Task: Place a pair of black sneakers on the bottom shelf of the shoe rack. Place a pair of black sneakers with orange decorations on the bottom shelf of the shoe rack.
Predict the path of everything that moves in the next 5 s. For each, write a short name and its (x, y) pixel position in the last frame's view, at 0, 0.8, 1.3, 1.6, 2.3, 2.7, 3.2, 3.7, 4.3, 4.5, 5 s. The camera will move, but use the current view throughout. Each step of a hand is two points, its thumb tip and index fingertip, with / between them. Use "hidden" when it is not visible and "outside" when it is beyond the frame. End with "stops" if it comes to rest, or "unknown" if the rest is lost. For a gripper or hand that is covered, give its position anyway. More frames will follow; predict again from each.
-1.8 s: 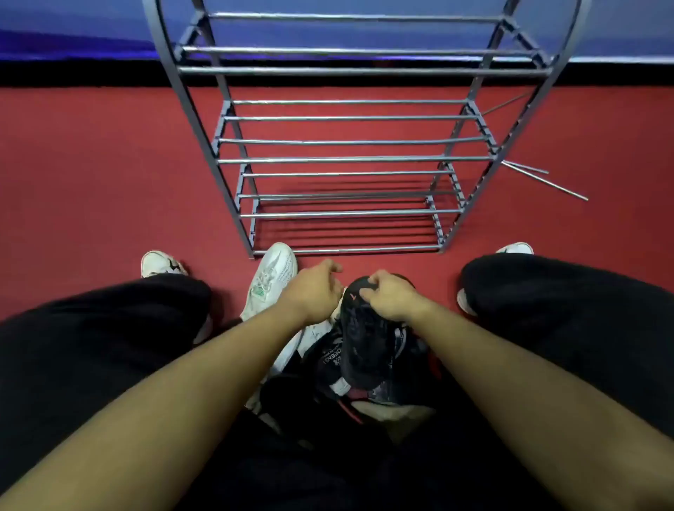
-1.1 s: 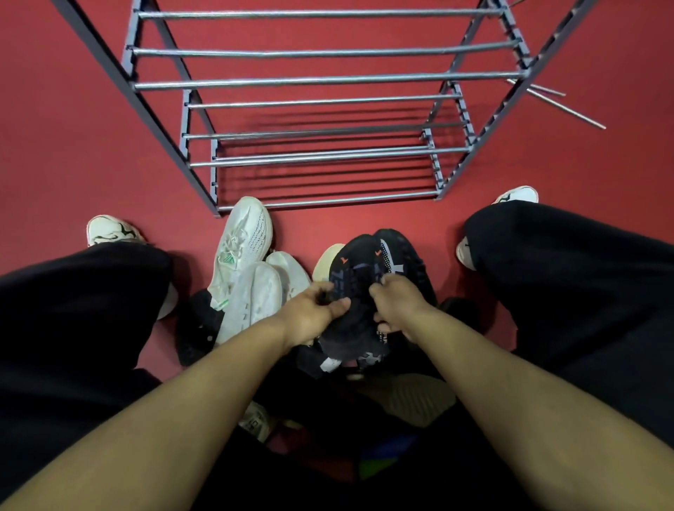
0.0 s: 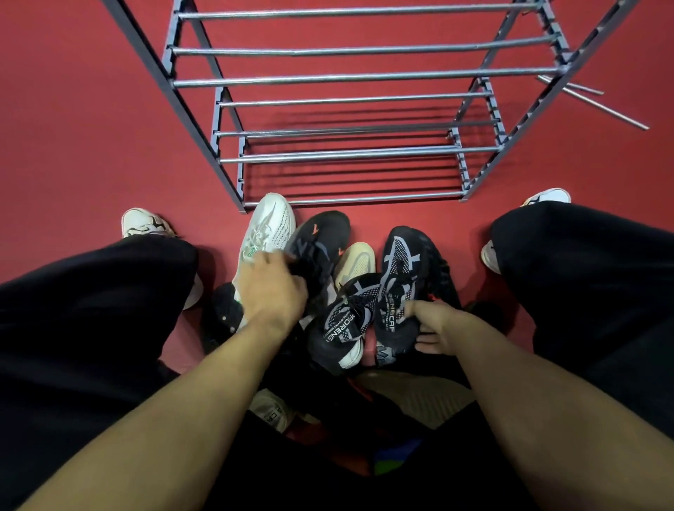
black sneaker with blue lettering and small orange ticks: (319, 250) (314, 233) (314, 233) (314, 233) (314, 233) (314, 233) (314, 233) (304, 265) (372, 252) (396, 249) (377, 268)
black sneaker with white pattern: (343, 321) (347, 273) (364, 206) (383, 164) (393, 155) stops
black sneaker with white pattern: (400, 290) (423, 257) (422, 193) (429, 158) stops
black sneaker with orange heel tab: (321, 392) (321, 392) (321, 392) (321, 392) (321, 392) (321, 392) (321, 392) (321, 392) (321, 392) (321, 392) (321, 370)
left hand: (296, 276)/(291, 260) (320, 254)/(326, 269) (359, 237)/(360, 231) (383, 194)/(382, 187) (392, 182)/(389, 185) (384, 195)/(385, 202) (307, 234)/(320, 234) (282, 279)/(275, 265) (343, 260)/(352, 268) (310, 316)/(319, 313) (305, 327)/(311, 322)
right hand: (399, 315)/(404, 317) (438, 264)/(432, 276) (436, 215)/(432, 214) (441, 188)/(437, 189) (442, 178)/(440, 180) (438, 193)/(436, 206) (384, 249)/(382, 260) (354, 280)/(341, 275) (355, 283)/(350, 273) (377, 287)/(376, 275) (370, 301)/(368, 289)

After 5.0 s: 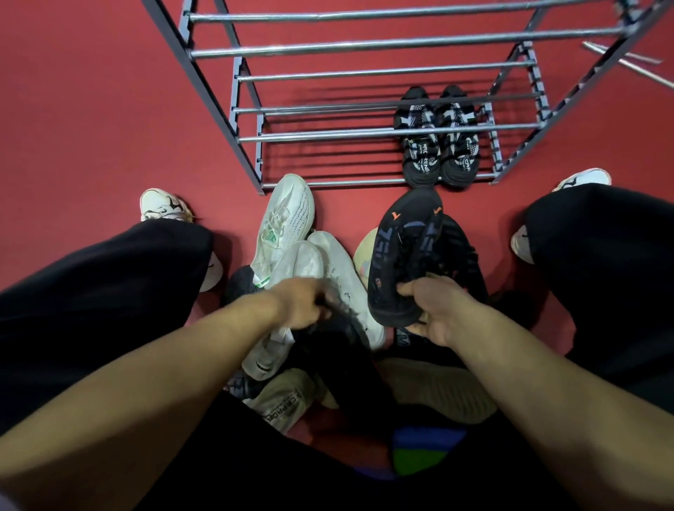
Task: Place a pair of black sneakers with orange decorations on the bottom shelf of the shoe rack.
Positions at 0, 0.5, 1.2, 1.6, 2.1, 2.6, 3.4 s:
black sneaker with blue lettering and small orange ticks: (405, 256) (407, 258) (427, 253) (442, 229) (355, 300) stops
black sneaker with orange heel tab: (342, 358) (335, 297) (327, 261) (323, 227) (319, 218) (340, 235) (348, 202)
black sneaker with orange heel tab: (460, 258) (460, 258) (460, 258) (460, 258) (460, 258) (455, 269) (427, 226)
left hand: (326, 314)/(332, 309) (289, 242)/(272, 229) (322, 273)/(327, 278) (316, 230)/(328, 238) (304, 227)/(327, 226) (331, 272)/(341, 262) (336, 224)/(361, 225)
right hand: (395, 290)/(392, 277) (403, 294)/(404, 274) (425, 286)/(418, 268) (443, 273)/(441, 248) (414, 277)/(414, 290) (462, 303)/(485, 313) (410, 242)/(402, 266)

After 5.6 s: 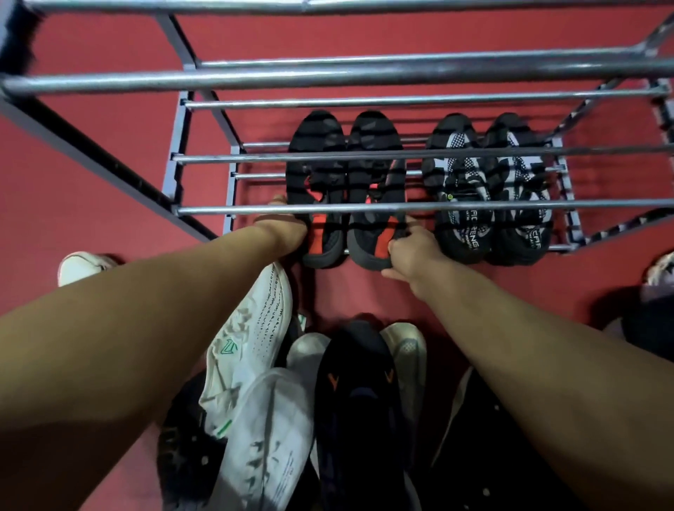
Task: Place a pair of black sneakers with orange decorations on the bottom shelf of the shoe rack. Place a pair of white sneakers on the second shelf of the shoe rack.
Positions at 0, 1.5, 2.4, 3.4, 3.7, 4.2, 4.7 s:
black sneaker with orange heel tab: (317, 190) (263, 448) stops
black sneaker with orange heel tab: (376, 190) (379, 266) stops
white sneaker with black heel lettering: (265, 443) (265, 443) (269, 404) (403, 391) (416, 390) (457, 373) (439, 394)
white sneaker with black heel lettering: (306, 363) (306, 363) (306, 363) (306, 363) (306, 363) (350, 459) (326, 403)
left hand: (308, 224)/(313, 230) (304, 481)/(309, 485) (259, 482)/(254, 469) (253, 444)/(251, 410) (244, 437)/(234, 415) (370, 454)/(380, 455) (354, 504)/(358, 500)
right hand: (395, 243)/(396, 215) outside outside/(411, 489) outside/(422, 493) (449, 495)/(436, 462) (489, 473)/(473, 444) (490, 507)/(470, 456)

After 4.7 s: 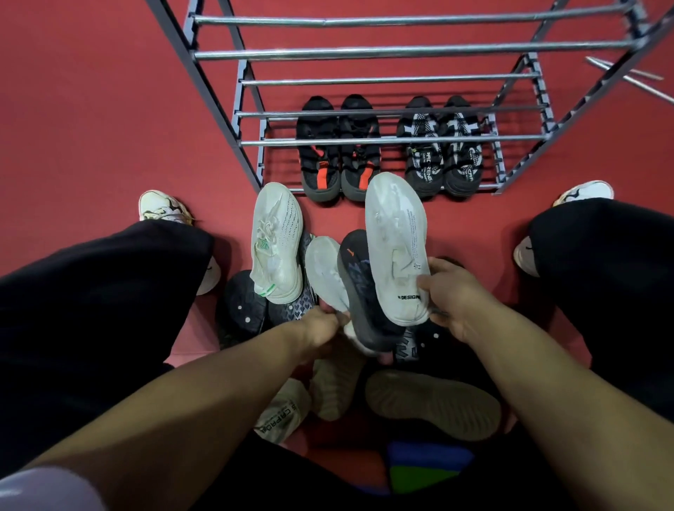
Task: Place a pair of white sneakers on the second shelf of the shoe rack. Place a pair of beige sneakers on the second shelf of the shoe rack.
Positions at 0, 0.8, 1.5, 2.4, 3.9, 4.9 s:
white sneaker with black heel lettering: (398, 249) (362, 284) (373, 270) (397, 121) (353, 92) (353, 92)
white sneaker with black heel lettering: (330, 279) (300, 253) (316, 248) (310, 133) (299, 93) (299, 93)
beige sneaker with lime streak: (433, 404) (433, 404) (433, 404) (433, 404) (433, 404) (419, 412)
left hand: (348, 318)/(350, 321) (292, 265)/(301, 273) (293, 286)/(306, 252) (304, 172)/(307, 137) (374, 250)/(377, 255) (374, 300)/(376, 301)
right hand: (419, 281)/(410, 260) (371, 313)/(375, 301) (382, 288)/(382, 290) (409, 147)/(403, 148) (408, 283)/(396, 273) (425, 382)/(417, 365)

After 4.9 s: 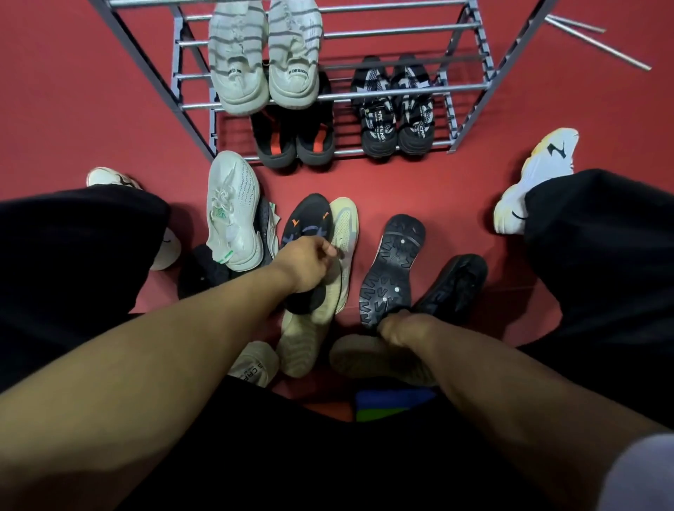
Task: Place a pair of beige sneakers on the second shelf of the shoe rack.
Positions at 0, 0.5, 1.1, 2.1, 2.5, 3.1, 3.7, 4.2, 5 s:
beige sneaker with lime streak: (379, 358) (349, 232) (319, 205) (388, 237) (389, 242) (385, 253) (385, 252) (380, 215) (417, 93)
beige sneaker with lime streak: (307, 327) (307, 327) (307, 327) (308, 324) (304, 299) (318, 247) (326, 245) (330, 192) (350, 84)
left hand: (329, 254)/(331, 257) (314, 201)/(334, 242) (328, 209)/(333, 209) (338, 282)/(344, 253) (310, 247)/(319, 248) (291, 221)/(304, 178) (326, 286)/(296, 273) (313, 200)/(318, 218) (333, 100)/(345, 118)
right hand: (386, 332)/(379, 319) (376, 265)/(368, 243) (355, 237)/(350, 243) (394, 265)/(406, 266) (398, 268)/(407, 268) (393, 282)/(397, 285) (389, 282)/(395, 285) (392, 229)/(381, 236) (445, 127)/(425, 124)

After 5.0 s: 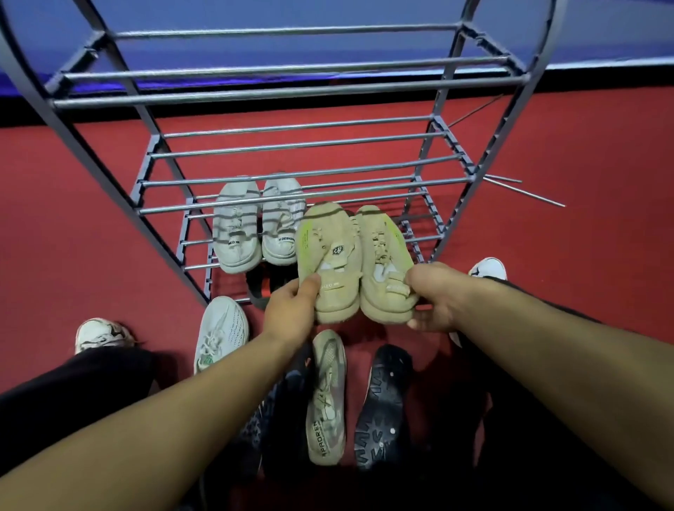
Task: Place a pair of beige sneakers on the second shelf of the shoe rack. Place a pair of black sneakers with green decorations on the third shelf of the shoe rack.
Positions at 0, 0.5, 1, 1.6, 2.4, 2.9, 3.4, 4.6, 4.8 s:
beige sneaker with lime streak: (384, 263) (393, 196) (391, 207) stops
beige sneaker with lime streak: (330, 261) (354, 206) stops
black sneaker with green accents: (180, 433) (180, 433) (180, 433) (180, 433) (180, 433) (182, 449) (184, 413) (349, 353) (346, 361)
left hand: (316, 273)/(328, 284) (351, 215)/(353, 227) (351, 225)/(350, 234) (338, 273)/(342, 275) (210, 405)/(228, 388) (183, 470)/(146, 456) (212, 418)/(196, 415) (239, 437)/(214, 440) (243, 438)/(238, 454)
right hand: (411, 288)/(394, 284) (420, 211)/(409, 213) (409, 234)/(403, 235) (416, 229)/(418, 219) (315, 405)/(315, 399) (310, 406)/(311, 405) (280, 397)/(279, 400) (348, 370)/(345, 364) (351, 368)/(350, 367)

